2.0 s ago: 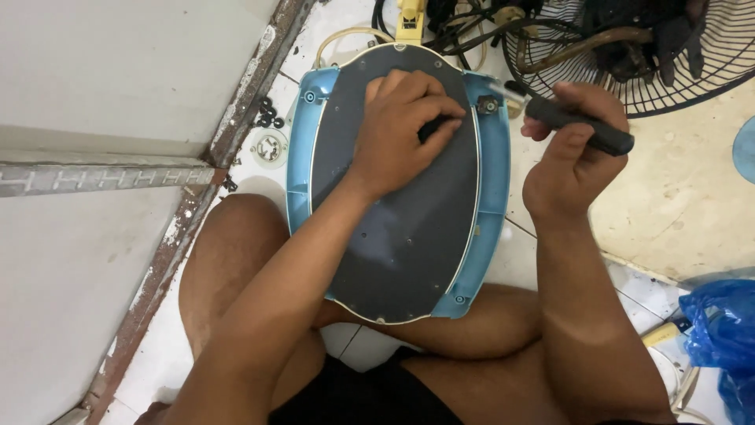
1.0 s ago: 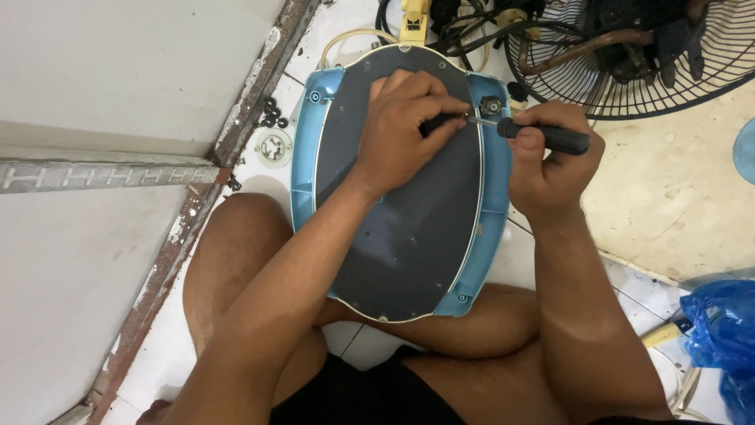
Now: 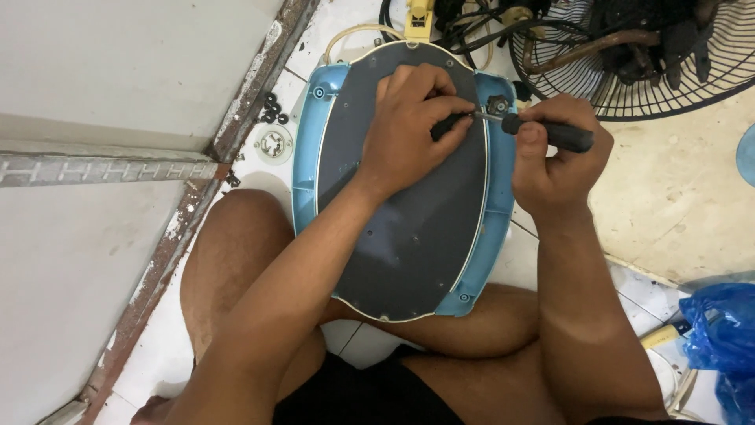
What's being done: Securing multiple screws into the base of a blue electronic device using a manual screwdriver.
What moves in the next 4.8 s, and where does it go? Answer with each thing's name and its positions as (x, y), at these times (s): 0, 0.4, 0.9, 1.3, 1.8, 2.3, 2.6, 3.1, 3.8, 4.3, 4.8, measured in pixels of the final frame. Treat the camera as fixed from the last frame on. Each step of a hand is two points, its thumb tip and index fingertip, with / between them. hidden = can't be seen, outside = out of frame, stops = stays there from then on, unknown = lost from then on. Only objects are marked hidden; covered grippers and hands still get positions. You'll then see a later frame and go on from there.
black-handled screwdriver: (536, 129) (530, 127) (524, 116) (524, 107) (525, 110) (517, 106) (508, 108) (507, 107) (505, 104) (495, 113) (500, 111)
left hand: (467, 121)/(469, 112) (466, 123)/(472, 111) (466, 121)/(473, 111) (466, 119)/(475, 108) (459, 122)/(475, 108) (460, 122)/(475, 109) (464, 122)/(478, 109) (455, 123)/(471, 109) (453, 126)/(471, 113) stops
right hand: (526, 122)/(528, 118) (510, 119)/(519, 112) (509, 120)/(545, 74) (509, 103)/(545, 72) (515, 104)/(541, 84) (514, 114)/(535, 67) (488, 113)/(511, 84) (499, 111)/(527, 84) (508, 118)/(527, 73) (487, 123)/(514, 93) (489, 117)/(521, 95)

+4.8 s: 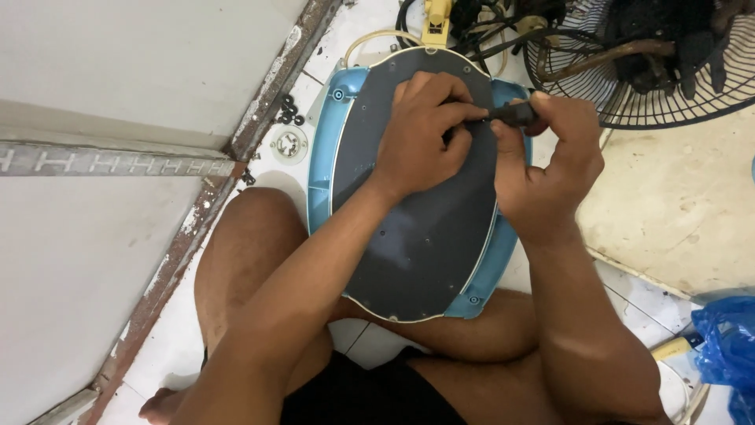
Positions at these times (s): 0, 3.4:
black-handled screwdriver: (516, 113) outside
blue device with dark oval base plate: (416, 184) (433, 165)
left hand: (462, 131)/(482, 119) (436, 295)/(463, 253)
right hand: (504, 119)/(538, 98) (689, 417)/outside

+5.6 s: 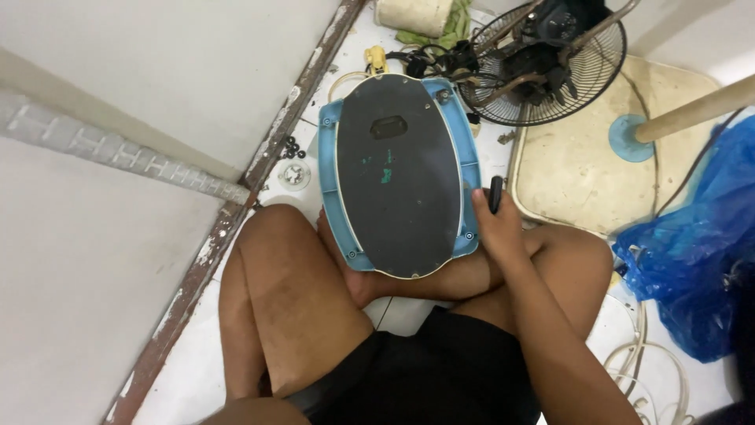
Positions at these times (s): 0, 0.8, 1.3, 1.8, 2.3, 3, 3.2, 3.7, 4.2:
black-handled screwdriver: (495, 197) (473, 203) (494, 111) (443, 91) (435, 98) (423, 90) (423, 90) (415, 92) (417, 93)
blue device with dark oval base plate: (399, 176) (388, 184) (382, 188) stops
small metal screw: (427, 105) (427, 105) (427, 105) (427, 105) (427, 105) (417, 124) stops
right hand: (474, 188)/(482, 206) (449, 212)/(459, 211) (475, 121)/(484, 115) (429, 98)/(435, 92) (420, 110)/(424, 97) (407, 92)/(420, 85) (416, 91)/(426, 89) (412, 85)/(434, 86) (420, 91)/(425, 77)

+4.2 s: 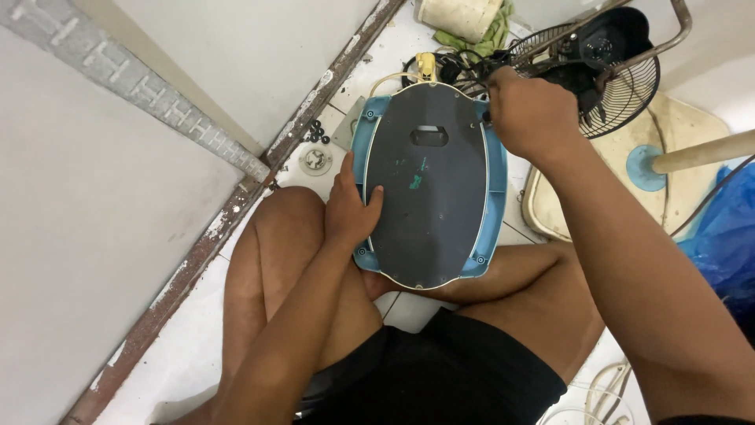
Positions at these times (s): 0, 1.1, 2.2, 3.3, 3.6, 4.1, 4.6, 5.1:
black-handled screwdriver: (491, 97) (508, 145) (482, 169) (465, 297) (464, 297) (465, 288) (483, 300) (479, 307)
left hand: (376, 191)/(346, 154) (376, 190)/(349, 156) (379, 194)/(348, 158) (390, 203)/(395, 181) (390, 202)/(396, 181) (390, 202)/(397, 181) (440, 271)/(443, 254) (456, 281)/(452, 269)
right hand: (496, 96)/(500, 82) (524, 158)/(524, 159) (467, 171)/(472, 161) (448, 285)/(452, 278) (448, 286)/(454, 279) (445, 285)/(455, 279) (476, 307)/(476, 287) (477, 311)/(478, 296)

